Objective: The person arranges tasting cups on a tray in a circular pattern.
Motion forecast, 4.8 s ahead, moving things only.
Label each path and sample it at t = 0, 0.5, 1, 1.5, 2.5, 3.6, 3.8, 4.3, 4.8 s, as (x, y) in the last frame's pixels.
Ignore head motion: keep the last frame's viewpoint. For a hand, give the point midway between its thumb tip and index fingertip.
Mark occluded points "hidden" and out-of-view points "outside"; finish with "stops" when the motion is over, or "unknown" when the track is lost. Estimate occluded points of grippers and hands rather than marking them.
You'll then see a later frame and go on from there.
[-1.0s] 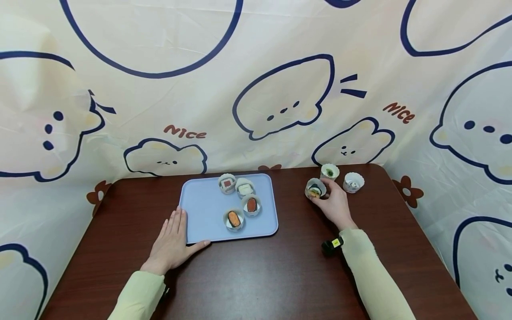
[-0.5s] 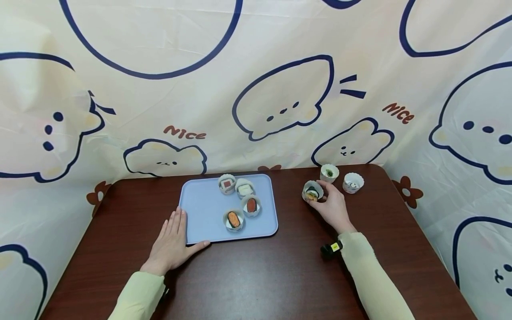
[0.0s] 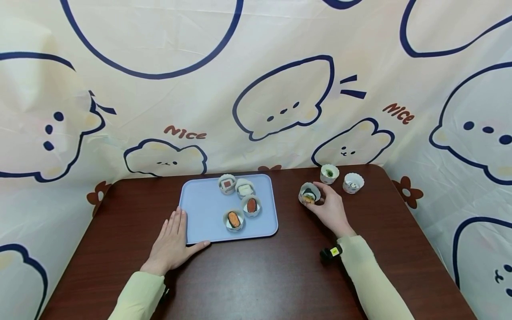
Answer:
paper cup with dark green and yellow sushi: (310, 195) (303, 197) (295, 202) (287, 207) (274, 213) (254, 226) (251, 229) (239, 234) (222, 232)
right hand: (304, 193) (298, 195) (290, 200) (282, 206) (267, 212) (247, 224) (243, 228) (231, 232) (215, 230)

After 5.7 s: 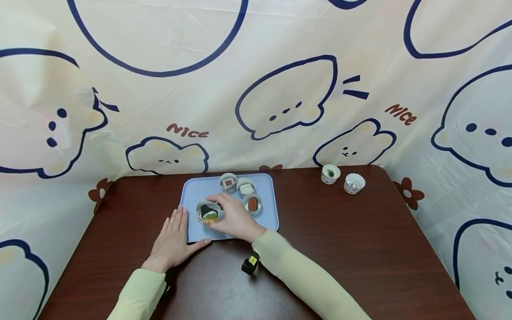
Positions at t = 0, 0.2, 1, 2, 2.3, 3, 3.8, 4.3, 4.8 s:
right hand: (201, 212) (201, 212) (202, 216) (204, 216) (205, 215) (206, 215) (205, 214) (233, 195) (258, 187)

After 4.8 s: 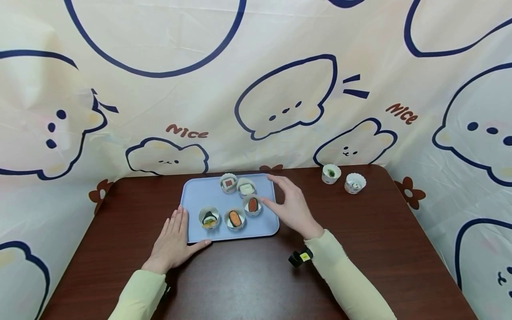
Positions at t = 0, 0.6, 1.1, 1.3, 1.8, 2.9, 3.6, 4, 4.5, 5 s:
right hand: (258, 187) (283, 183) (301, 184) (308, 183) (331, 181) (352, 177) (350, 179) stops

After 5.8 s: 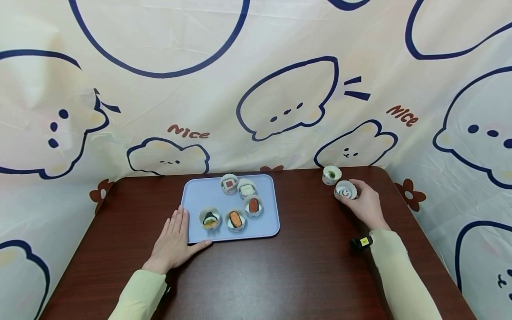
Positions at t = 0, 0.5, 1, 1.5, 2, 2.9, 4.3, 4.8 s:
paper cup with white swirl-topped food: (346, 191) (336, 193) (326, 195) (314, 197) (298, 200) (255, 207) (200, 190) (204, 196)
right hand: (339, 188) (329, 190) (320, 191) (308, 194) (292, 199) (247, 208) (192, 190) (196, 193)

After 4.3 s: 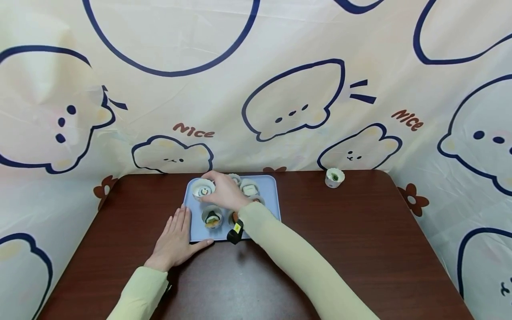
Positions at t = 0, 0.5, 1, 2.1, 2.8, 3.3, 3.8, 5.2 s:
paper cup with white swirl-topped food: (203, 189) (207, 195) (208, 196) stops
right hand: (195, 188) (199, 192) (201, 193) (203, 186) (207, 180) (234, 167) (262, 163) (326, 165)

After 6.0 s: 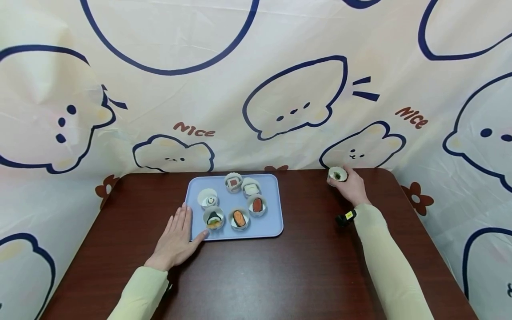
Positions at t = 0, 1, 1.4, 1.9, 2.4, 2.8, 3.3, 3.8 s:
paper cup with green-topped food: (338, 176) (337, 176) (336, 176) (325, 170) (299, 167) (276, 167) (243, 169) (217, 172)
right hand: (331, 172) (332, 173) (331, 172) (319, 168) (292, 165) (269, 166) (234, 169) (209, 172)

